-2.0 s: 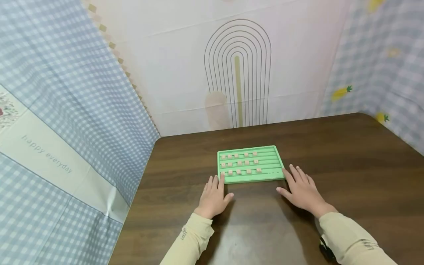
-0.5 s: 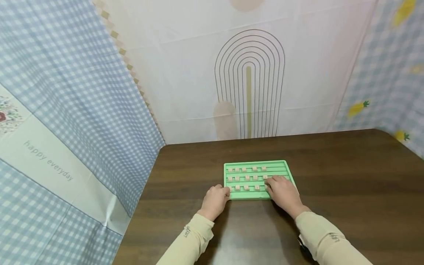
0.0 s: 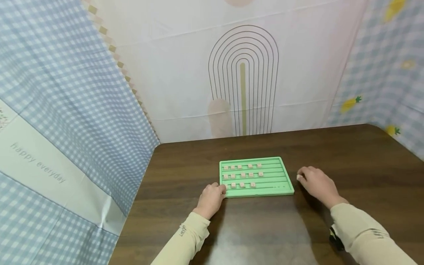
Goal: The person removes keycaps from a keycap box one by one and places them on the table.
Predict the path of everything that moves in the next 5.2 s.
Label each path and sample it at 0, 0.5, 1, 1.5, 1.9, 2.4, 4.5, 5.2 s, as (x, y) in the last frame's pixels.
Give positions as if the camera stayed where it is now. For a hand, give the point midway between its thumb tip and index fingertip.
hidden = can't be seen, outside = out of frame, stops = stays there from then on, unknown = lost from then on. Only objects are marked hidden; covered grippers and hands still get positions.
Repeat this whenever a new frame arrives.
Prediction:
beige keycap: (299, 177) (303, 184) stops
beige keycap: (253, 184) (253, 184) (253, 184) (253, 185) (254, 183) (302, 170) (311, 185) (311, 185)
beige keycap: (242, 185) (242, 185) (242, 185) (242, 185) (242, 185) (242, 185) (251, 179) (320, 185)
right hand: (297, 177) (302, 183) (271, 177) (252, 184) (255, 184) (300, 171) (252, 179) (319, 186)

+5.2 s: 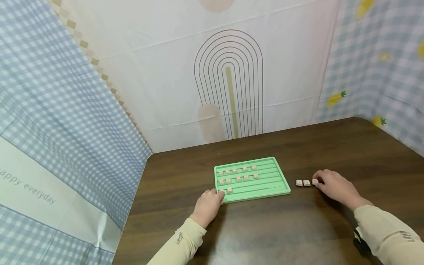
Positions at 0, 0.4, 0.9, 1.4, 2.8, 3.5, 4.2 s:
beige keycap: (229, 190) (229, 190) (229, 190) (229, 189) (324, 181) stops
right hand: (314, 183) (302, 173) (234, 187) (230, 189) (323, 182) (306, 171) (227, 188)

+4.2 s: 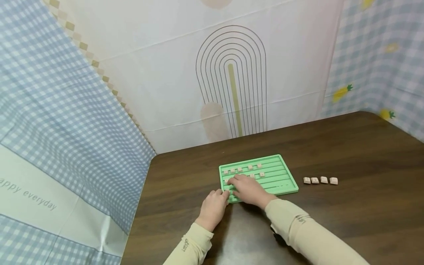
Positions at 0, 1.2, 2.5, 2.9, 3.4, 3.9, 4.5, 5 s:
beige keycap: hidden (300, 166) hidden (344, 183) stops
beige keycap: (262, 174) (262, 174) (262, 174) (262, 174) (262, 175) (264, 169) (307, 182) (312, 190)
right hand: (231, 188) (299, 165) (318, 171) (266, 173) (260, 175) (264, 170) (307, 182) (311, 190)

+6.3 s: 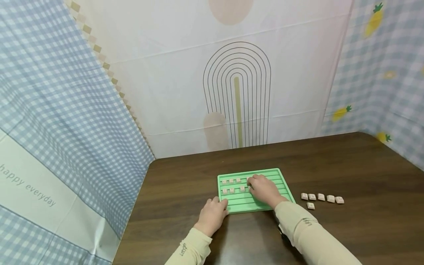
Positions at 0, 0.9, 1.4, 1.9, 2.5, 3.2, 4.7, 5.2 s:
beige keycap: (250, 187) (277, 176) (318, 202) (320, 206) stops
beige keycap: (242, 189) (242, 189) (242, 189) (242, 189) (242, 189) (241, 188) (329, 206) (329, 206)
right hand: (250, 187) (276, 177) (316, 202) (316, 201) (260, 186) (241, 188) (326, 206) (292, 192)

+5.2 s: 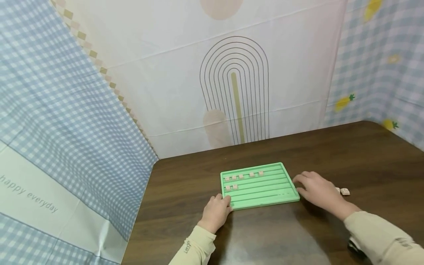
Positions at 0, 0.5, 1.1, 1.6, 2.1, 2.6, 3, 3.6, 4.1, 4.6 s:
beige keycap: (235, 186) (235, 186) (234, 187) (243, 182) (307, 183) (345, 200) stops
beige keycap: (228, 188) (228, 188) (228, 188) (228, 188) (228, 188) (228, 188) (228, 188) (228, 188) (226, 188) (233, 177)
right hand: (295, 187) (242, 185) (234, 186) (243, 182) (306, 183) (343, 201) (342, 199) (256, 180) (227, 187) (233, 178)

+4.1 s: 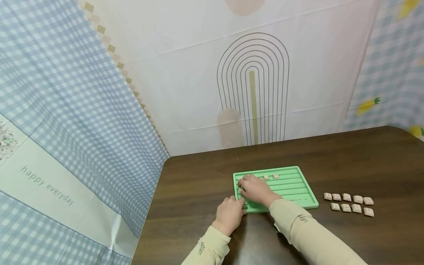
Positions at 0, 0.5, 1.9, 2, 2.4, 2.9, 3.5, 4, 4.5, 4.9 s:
beige keycap: (240, 190) (249, 179) (337, 215) stops
beige keycap: (276, 176) (276, 176) (276, 176) (276, 176) (276, 176) (275, 175) (295, 174) (348, 214) (350, 217) hidden
right hand: (240, 188) (248, 180) (324, 197) (311, 190) (276, 176) (274, 176) (295, 176) (345, 214) (346, 214) (299, 184)

